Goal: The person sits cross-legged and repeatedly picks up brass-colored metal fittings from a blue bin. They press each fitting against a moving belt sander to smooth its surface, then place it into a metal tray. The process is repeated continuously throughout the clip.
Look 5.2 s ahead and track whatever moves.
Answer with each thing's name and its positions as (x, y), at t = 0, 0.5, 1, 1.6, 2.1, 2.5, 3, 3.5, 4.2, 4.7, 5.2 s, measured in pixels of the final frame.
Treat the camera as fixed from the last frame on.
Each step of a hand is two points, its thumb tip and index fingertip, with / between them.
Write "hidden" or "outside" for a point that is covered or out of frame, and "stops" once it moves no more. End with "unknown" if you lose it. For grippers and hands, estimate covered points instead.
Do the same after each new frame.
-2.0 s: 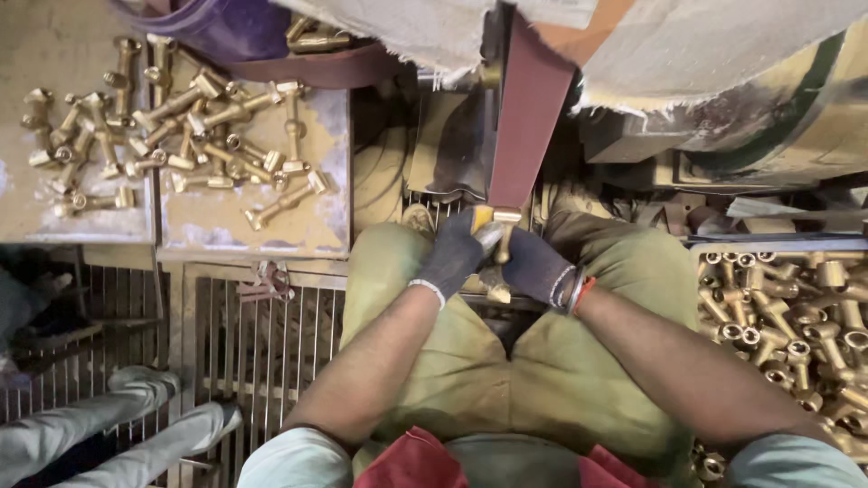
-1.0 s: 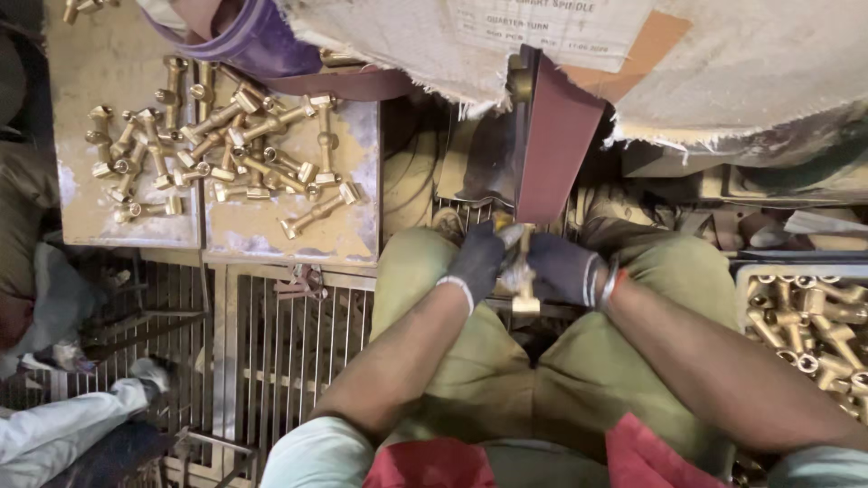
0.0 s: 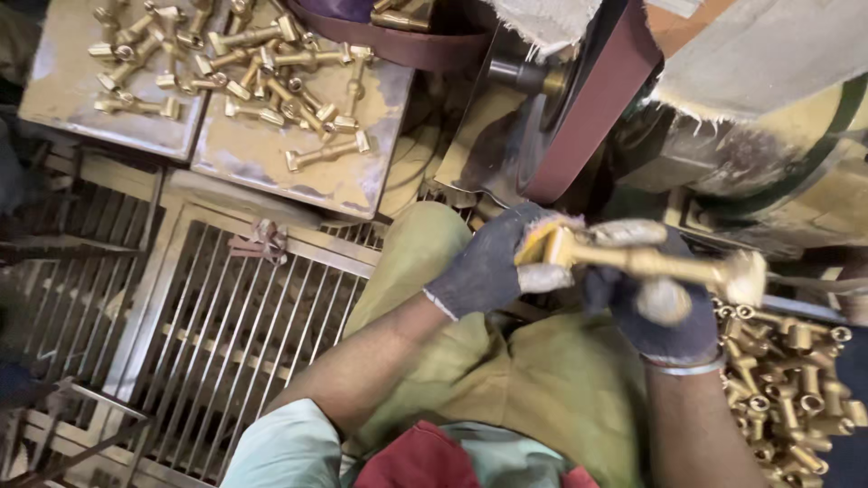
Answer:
brass fitting with T-shaped ends: (648, 263) (570, 191) (571, 192) (639, 256) (622, 215) (568, 196) (565, 204) (649, 266) (613, 222) (560, 198) (599, 220)
left hand: (564, 278)/(570, 222) (531, 216)/(533, 218) (528, 209)/(528, 207) (557, 278)/(563, 221) (555, 236)/(560, 219) (530, 212)/(532, 214) (527, 211)/(531, 210) (557, 277)/(578, 227) (552, 245)/(557, 220) (529, 209)/(531, 205) (539, 240)/(543, 213)
right hand: (658, 293)/(609, 247) (576, 185)/(557, 207) (579, 205)/(552, 205) (646, 280)/(616, 250) (605, 214)/(595, 209) (579, 183)/(561, 192) (567, 199)/(552, 202) (671, 277)/(613, 256) (608, 202)/(584, 216) (569, 179)/(556, 192) (619, 204)/(579, 207)

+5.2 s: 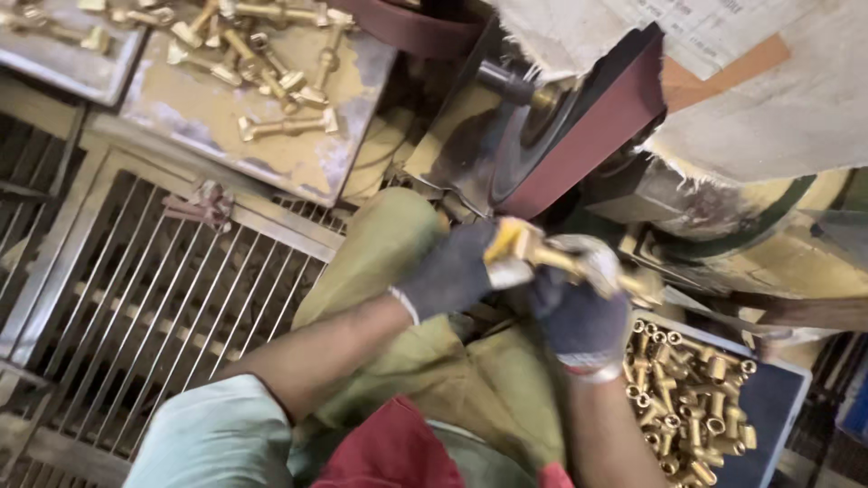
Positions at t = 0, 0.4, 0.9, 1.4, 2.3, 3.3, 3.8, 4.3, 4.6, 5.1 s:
brass fitting with T-shaped ends: (583, 267) (581, 380) outside outside (285, 60) outside stops
brass fitting with T-shaped ends: hidden hidden hidden hidden hidden hidden (724, 441) (546, 361) (518, 262) (483, 252)
left hand: (518, 273)/(525, 244) (501, 365)/(507, 337) (482, 445)/(501, 444) (492, 403)/(499, 383) (301, 105)/(294, 95) (371, 218)/(373, 202) (420, 287)/(434, 264) (543, 350)/(557, 308) (523, 254)/(536, 225) (495, 227)/(497, 225)
right hand: (602, 249)/(562, 244) (563, 351)/(551, 324) outside/(609, 441) (567, 454)/(562, 401) (613, 357)/(627, 337) (646, 370)/(638, 373) (723, 448)/(723, 422) (507, 375)/(527, 339) (500, 274)/(505, 257) (471, 263)/(475, 247)

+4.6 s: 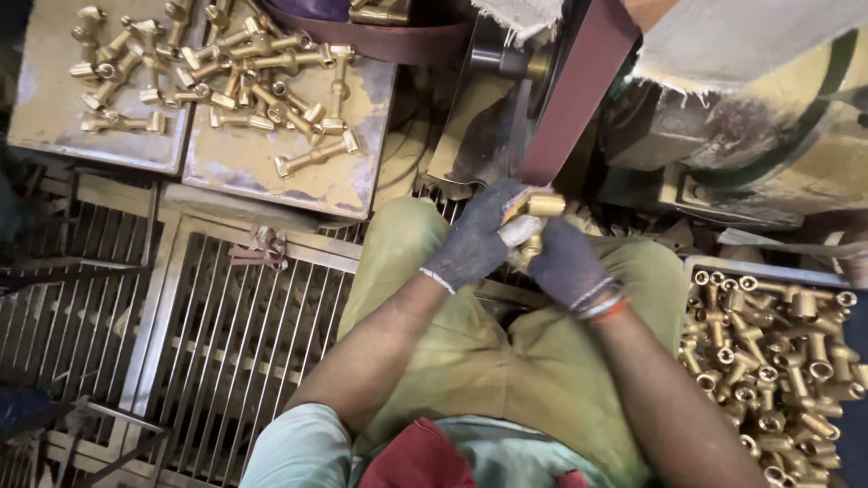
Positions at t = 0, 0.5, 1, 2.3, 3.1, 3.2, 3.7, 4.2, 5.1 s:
brass fitting with T-shaped ends: (534, 236) (504, 237) (522, 238) (509, 229) (504, 242) (506, 230) (508, 231) (505, 247) (507, 235)
left hand: (533, 225)/(540, 195) (510, 211)/(511, 209) (518, 222)/(526, 197) (503, 201)/(510, 199) (499, 209)/(506, 209) (498, 205)/(504, 210) (510, 204)/(509, 195) (509, 214)/(514, 211) (504, 210)/(504, 198)
right hand: (522, 253)/(523, 235) (495, 250)/(496, 234) (519, 255)/(522, 243) (492, 247)/(494, 236) (485, 253)/(482, 237) (489, 241)/(483, 234) (494, 246)/(497, 217) (484, 262)/(482, 240) (493, 252)/(496, 234)

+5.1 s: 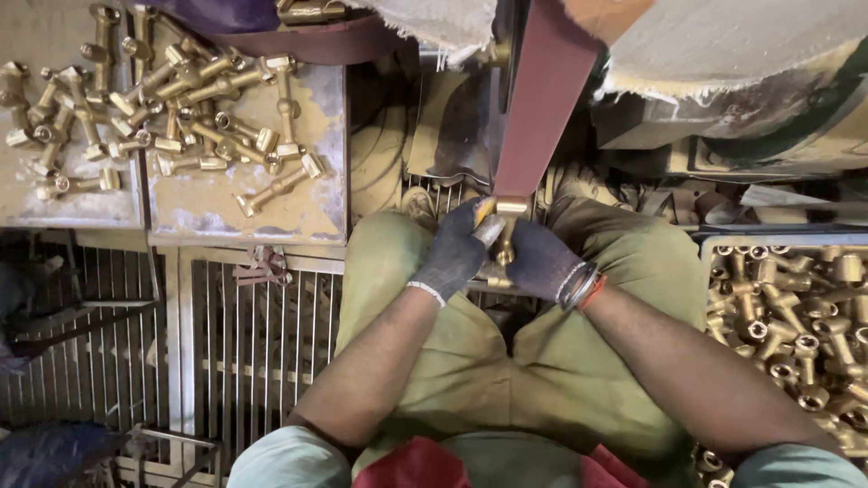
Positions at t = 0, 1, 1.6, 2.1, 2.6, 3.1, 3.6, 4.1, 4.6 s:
brass fitting with T-shaped ends: (505, 244) (518, 253) (515, 241) (511, 237) (523, 228) (507, 226) (514, 229) (512, 249) (517, 233)
left hand: (496, 219)/(496, 204) (536, 259)/(522, 226) (509, 204)/(514, 199) (502, 202)/(512, 195) (523, 203)/(518, 188) (510, 194)/(515, 193) (510, 229)/(508, 203) (500, 213)/(502, 222) (509, 235)/(502, 213)
right hand: (491, 264)/(493, 243) (506, 274)/(497, 244) (502, 260)/(498, 246) (514, 248)/(503, 237) (521, 242)/(511, 229) (506, 247)/(505, 233) (509, 262)/(501, 245) (491, 271)/(486, 257) (495, 265)/(484, 245)

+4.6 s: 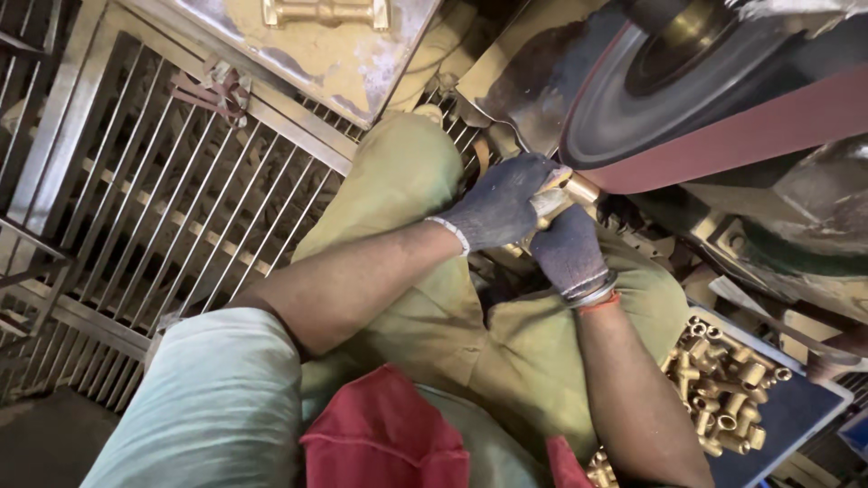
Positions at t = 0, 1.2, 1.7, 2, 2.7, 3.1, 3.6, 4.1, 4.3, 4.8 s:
brass fitting with T-shaped ends: (562, 207) (585, 326) (546, 237) (530, 221) (532, 212) (544, 213) (531, 226) (543, 219) (524, 224) (536, 219)
left hand: (555, 205)/(559, 179) (586, 305)/(595, 249) (577, 214)/(592, 201) (550, 191)/(562, 189) (549, 176)/(552, 176) (556, 190)/(562, 187) (540, 191)/(537, 196) (552, 197)/(555, 186) (541, 191)/(545, 188) (543, 176)/(547, 179)
right hand: (520, 226)/(521, 201) (545, 341)/(558, 318) (516, 242)/(533, 214) (495, 237)/(508, 198) (504, 224)/(506, 203) (512, 223)/(527, 191) (511, 237)/(513, 211) (518, 228)/(524, 198) (496, 241)/(505, 205) (513, 222)/(512, 207)

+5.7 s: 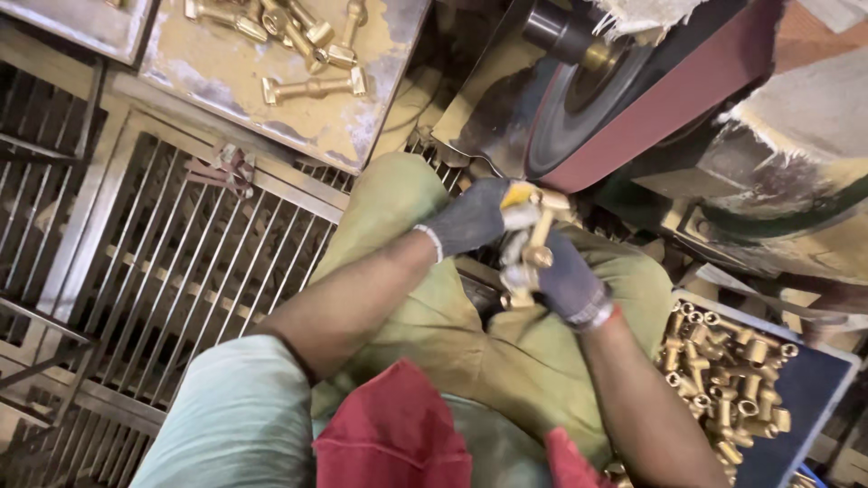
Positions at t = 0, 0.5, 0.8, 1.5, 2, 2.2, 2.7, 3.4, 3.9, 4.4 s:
brass fitting with T-shaped ends: (537, 252) (551, 236) (528, 233) (525, 219) (532, 229) (525, 231) (528, 224) (520, 234) (551, 233) (627, 359)
left hand: (533, 211)/(541, 202) (562, 233)/(566, 199) (535, 203)/(537, 187) (532, 183)/(538, 184) (542, 201)/(545, 193) (535, 196)/(540, 196) (537, 189)/(538, 185) (528, 192)/(526, 194) (556, 211)/(563, 202) (555, 333)/(588, 285)
right hand: (514, 270)/(510, 255) (528, 250)/(525, 236) (508, 249)/(506, 224) (506, 232)/(512, 216) (513, 236)/(515, 208) (508, 235)/(506, 216) (512, 238)/(517, 214) (514, 244)/(513, 222) (521, 247)/(526, 224) (630, 337)/(595, 306)

